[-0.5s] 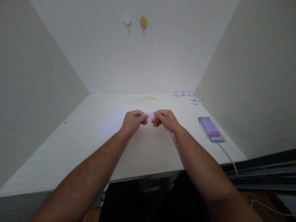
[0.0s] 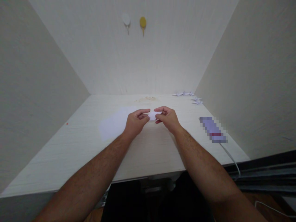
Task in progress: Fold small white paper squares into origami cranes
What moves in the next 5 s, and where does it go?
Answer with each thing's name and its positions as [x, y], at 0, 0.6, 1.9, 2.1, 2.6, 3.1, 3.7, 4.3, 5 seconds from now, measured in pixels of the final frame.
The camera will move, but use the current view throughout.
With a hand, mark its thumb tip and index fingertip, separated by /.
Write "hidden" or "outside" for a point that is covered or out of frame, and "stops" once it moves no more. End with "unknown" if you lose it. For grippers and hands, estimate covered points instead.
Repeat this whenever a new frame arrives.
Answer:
left hand: [151, 117]/[150, 111] [153, 119]/[153, 117] [150, 117]/[148, 115] [150, 117]/[148, 116] [150, 115]/[153, 114] [152, 116]/[155, 113] [153, 119]/[154, 113] [152, 118]/[154, 114] [155, 119]/[154, 120]
right hand: [154, 116]/[155, 111] [155, 117]/[154, 107] [155, 117]/[153, 116] [156, 118]/[152, 116] [153, 119]/[148, 119] [151, 120]/[149, 119] [154, 115]/[155, 111] [152, 119]/[153, 114] [152, 119]/[153, 119]

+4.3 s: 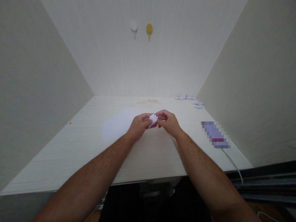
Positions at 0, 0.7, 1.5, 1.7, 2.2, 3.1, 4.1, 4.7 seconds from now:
left hand: [155, 121]/[156, 117] [157, 122]/[156, 123] [154, 122]/[154, 120] [153, 121]/[155, 120] [154, 120]/[154, 119] [152, 116]/[151, 114] [153, 120]/[151, 116] [154, 121]/[154, 119]
right hand: [155, 121]/[155, 116] [154, 122]/[155, 121] [154, 121]/[150, 121] [155, 120]/[155, 120] [155, 120]/[153, 118] [156, 117]/[157, 117] [153, 120]/[157, 123] [158, 117]/[159, 116]

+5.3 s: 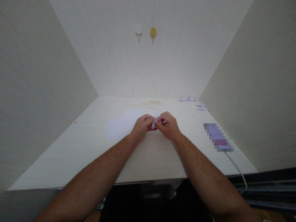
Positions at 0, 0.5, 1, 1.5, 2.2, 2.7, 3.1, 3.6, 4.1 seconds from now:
left hand: [156, 119]/[154, 121] [155, 117]/[152, 119] [154, 117]/[153, 116] [154, 118]/[153, 116] [154, 119]/[153, 112] [158, 123]/[157, 114] [157, 120]/[157, 113] [157, 119]/[152, 115] [157, 119]/[154, 116]

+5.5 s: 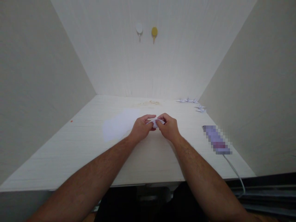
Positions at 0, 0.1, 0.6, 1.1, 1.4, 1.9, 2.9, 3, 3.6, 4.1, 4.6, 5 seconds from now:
left hand: [156, 123]/[157, 117] [155, 123]/[157, 117] [154, 121]/[156, 117] [154, 121]/[155, 118] [153, 124]/[155, 120] [157, 124]/[156, 119] [155, 125]/[157, 120] [155, 124]/[156, 120] [156, 124]/[155, 121] [154, 121]/[152, 119] stops
right hand: [158, 121]/[158, 122] [159, 120]/[158, 121] [158, 120]/[156, 119] [162, 120]/[157, 118] [156, 128]/[155, 127] [157, 125]/[158, 125] [159, 126]/[160, 126] [160, 126]/[160, 125] [160, 124]/[162, 123] [159, 122]/[163, 114] [159, 124]/[158, 122] [159, 121]/[161, 120]

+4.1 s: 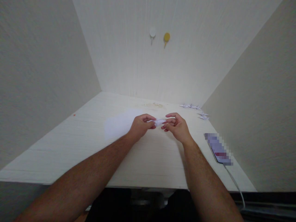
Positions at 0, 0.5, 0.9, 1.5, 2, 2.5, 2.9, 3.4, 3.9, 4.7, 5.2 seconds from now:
left hand: [158, 123]/[156, 121] [156, 123]/[155, 122] [157, 123]/[155, 122] [158, 125]/[157, 124] [159, 126]/[157, 124] [160, 124]/[158, 122] [160, 124]/[157, 123] [163, 129]/[161, 127] [164, 129]/[161, 128] stops
right hand: [163, 125]/[167, 117] [163, 126]/[162, 125] [163, 123]/[165, 123] [161, 123]/[163, 124] [162, 123]/[164, 125] [160, 125]/[161, 122] [159, 124]/[162, 126] stops

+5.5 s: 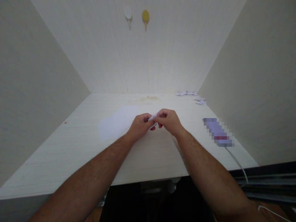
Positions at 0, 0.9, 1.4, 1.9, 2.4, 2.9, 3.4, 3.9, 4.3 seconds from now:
left hand: [158, 120]/[155, 123] [158, 121]/[156, 113] [158, 118]/[154, 122] [158, 119]/[154, 122] [157, 121]/[154, 124] [155, 122]/[153, 125] [155, 122]/[153, 122] [154, 119]/[152, 120] [154, 121]/[153, 119]
right hand: [153, 118]/[157, 119] [154, 115]/[158, 117] [153, 116]/[158, 118] [154, 117]/[158, 119] [153, 118]/[156, 118] [156, 112]/[157, 118] [154, 116]/[158, 118] [155, 118]/[153, 114] [154, 118]/[150, 118]

